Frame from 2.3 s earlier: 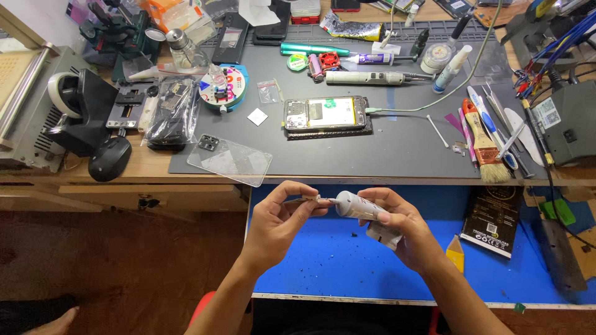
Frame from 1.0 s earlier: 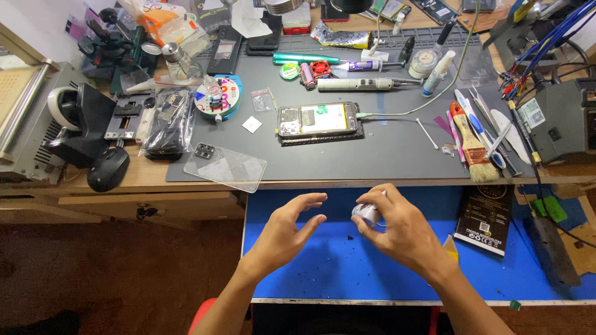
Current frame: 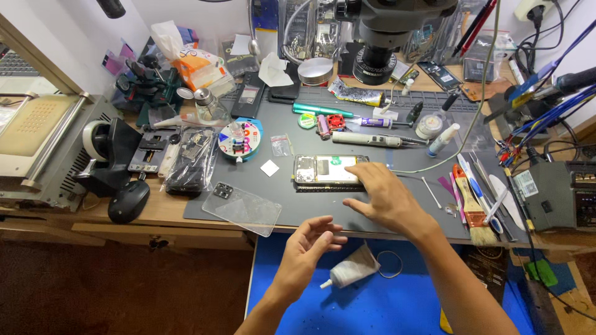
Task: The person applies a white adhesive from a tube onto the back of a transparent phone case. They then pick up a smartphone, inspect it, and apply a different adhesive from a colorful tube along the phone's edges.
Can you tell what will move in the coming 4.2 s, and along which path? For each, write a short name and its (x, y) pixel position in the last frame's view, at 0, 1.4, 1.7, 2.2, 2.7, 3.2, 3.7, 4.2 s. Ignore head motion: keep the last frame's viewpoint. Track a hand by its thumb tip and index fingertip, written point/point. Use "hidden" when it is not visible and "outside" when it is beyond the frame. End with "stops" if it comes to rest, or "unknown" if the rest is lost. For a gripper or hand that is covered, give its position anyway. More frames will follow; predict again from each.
black smartphone with open back: (329, 169) (329, 177) (342, 164) (359, 178) (391, 161) (396, 182) (400, 183) (408, 180)
left hand: (329, 234)/(333, 219) (329, 206)/(331, 178) (328, 201)/(320, 180) (392, 236)/(379, 154) (405, 215)/(399, 167) (397, 222)/(384, 191) (399, 222)/(389, 189) (411, 227)/(393, 176)
right hand: (346, 205)/(346, 171) (352, 191)/(347, 178) (361, 174)/(366, 164) (379, 191)/(368, 186) (401, 186)/(395, 165) (396, 201)/(432, 143) (399, 204)/(444, 144) (403, 206)/(455, 131)

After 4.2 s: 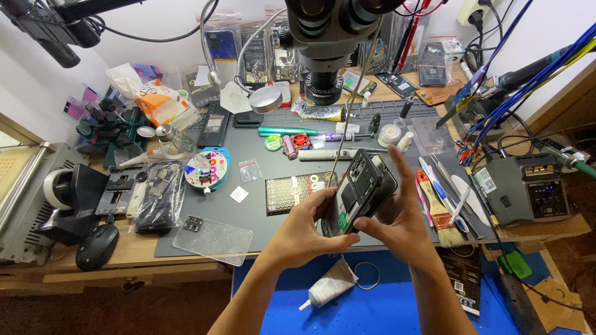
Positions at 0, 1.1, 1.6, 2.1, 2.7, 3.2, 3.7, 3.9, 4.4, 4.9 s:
black smartphone with open back: (358, 195) (350, 195) (349, 191) (326, 190) (302, 189) (306, 190) (302, 192) (304, 191) stops
colorful adhesive tube: (319, 111) (319, 111) (319, 111) (319, 111) (319, 111) (319, 111) (319, 111) (319, 111) (319, 111) (303, 111)
left hand: (363, 243)/(347, 192) (352, 245)/(333, 189) (350, 238)/(326, 184) (349, 242)/(336, 193) (338, 233)/(330, 199) (349, 253)/(334, 204) (296, 252)/(295, 220) (294, 246)/(297, 221) (303, 224)/(309, 216) (299, 225)/(302, 216)
right hand: (354, 222)/(394, 144) (360, 226)/(374, 139) (357, 227)/(354, 146) (332, 235)/(322, 169) (312, 234)/(300, 181) (319, 226)/(315, 173) (314, 214)/(308, 180) (314, 215)/(307, 180) (333, 130)/(319, 122) (315, 106)/(319, 115)

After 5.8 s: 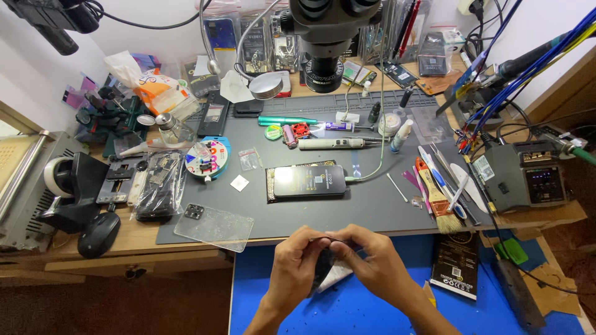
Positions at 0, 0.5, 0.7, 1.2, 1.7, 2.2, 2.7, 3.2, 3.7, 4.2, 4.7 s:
colorful adhesive tube: (322, 264) (327, 307) (327, 325) (320, 317) (318, 310) (316, 308) (328, 298) (334, 298) (336, 291) (360, 265) (362, 260)
small stained tube cap: hidden hidden outside outside outside outside outside outside (318, 308) (319, 277) (322, 276)
left hand: (325, 240)/(333, 239) (334, 272)/(336, 275) (332, 282)/(340, 281) (325, 284)/(335, 281) (324, 280)/(326, 286) (330, 286)/(329, 293) (329, 281)/(338, 279) (344, 307)/(350, 277) (339, 289)/(343, 286) (330, 284)/(319, 283) (323, 279)/(324, 276)
right hand: (333, 247)/(328, 242) (346, 282)/(347, 290) (346, 287)/(345, 287) (337, 292)/(341, 296) (337, 286)/(340, 286) (335, 286)/(336, 284) (354, 278)/(342, 283) (344, 286)/(343, 268) (341, 300)/(326, 278) (376, 261)/(365, 252) (378, 255)/(368, 243)

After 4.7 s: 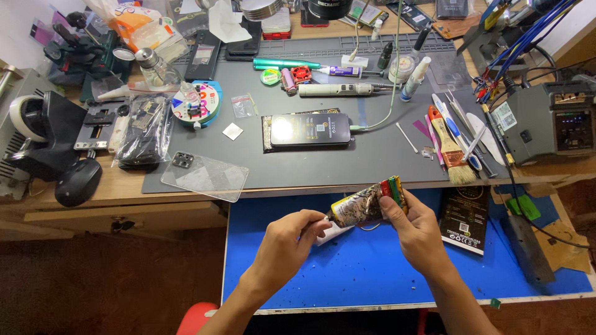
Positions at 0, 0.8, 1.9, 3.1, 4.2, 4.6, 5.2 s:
black smartphone with open back: (310, 129) (310, 129) (310, 129) (317, 84) (358, 90) (356, 90) (335, 82)
colorful adhesive tube: (367, 205) (436, 169) (409, 134) stops
small stained tube cap: (322, 221) hidden (345, 271) stops
left hand: (324, 225)/(324, 222) (299, 225)/(307, 234) (306, 209)/(292, 237) (347, 95)/(308, 55) (387, 94)/(354, 78) (376, 96)/(350, 81) (357, 90)/(335, 62)
right hand: (384, 201)/(373, 190) (464, 169)/(454, 159) (405, 111)/(420, 106) (338, 106)/(329, 88) (358, 126)/(363, 102) (355, 126)/(362, 98) (332, 127)/(357, 57)

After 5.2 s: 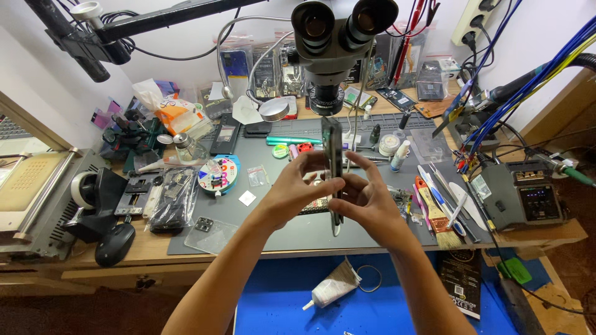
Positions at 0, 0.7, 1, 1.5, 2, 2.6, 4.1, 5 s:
black smartphone with open back: (333, 170) (303, 189) (303, 192) (304, 192) (298, 193) (290, 198) (296, 202) (279, 201)
colorful adhesive tube: (402, 202) (402, 202) (402, 202) (402, 202) (402, 202) (400, 218) (396, 222) (455, 209)
left hand: (348, 186)/(332, 156) (276, 167)/(276, 155) (272, 171)/(271, 160) (272, 173)/(272, 164) (264, 178)/(264, 170) (247, 191)/(254, 179) (254, 194)/(258, 181) (239, 200)/(245, 190)
right hand: (331, 208)/(349, 153) (321, 223)/(307, 164) (320, 224)/(304, 168) (322, 224)/(305, 171) (346, 189)/(335, 163) (406, 193)/(409, 193) (359, 194)/(352, 177) (496, 206)/(478, 200)

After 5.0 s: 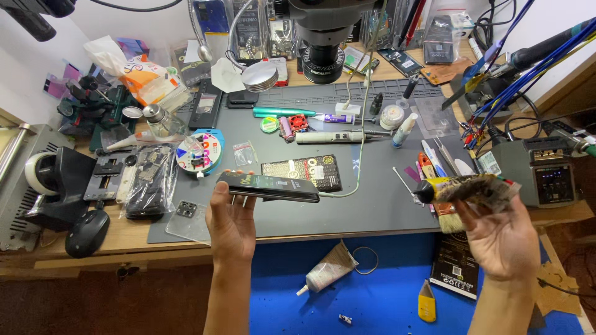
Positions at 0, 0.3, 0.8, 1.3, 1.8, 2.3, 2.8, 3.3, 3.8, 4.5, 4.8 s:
black smartphone with open back: (269, 186) (277, 187) (300, 190) (300, 187) (309, 184) (315, 186) (317, 188) (317, 188) (313, 187) stops
colorful adhesive tube: (463, 190) (458, 204) (418, 210) (348, 200) (316, 195) (311, 193) (308, 193) (310, 193) (315, 193) (323, 193) (327, 193)
left hand: (222, 187)/(229, 173) (233, 187)/(240, 175) (257, 192)/(264, 181) (266, 187)/(270, 183) (269, 186)/(272, 189) (271, 183)/(276, 188) stops
right hand: (512, 189)/(492, 182) (474, 217)/(457, 197) (428, 224)/(414, 223) (352, 210)/(354, 196) (321, 205)/(325, 187) (316, 202)/(319, 185) (313, 201)/(316, 187) (317, 199)/(319, 189) (320, 199)/(323, 190) (329, 198)/(333, 193) (333, 198)/(337, 194)

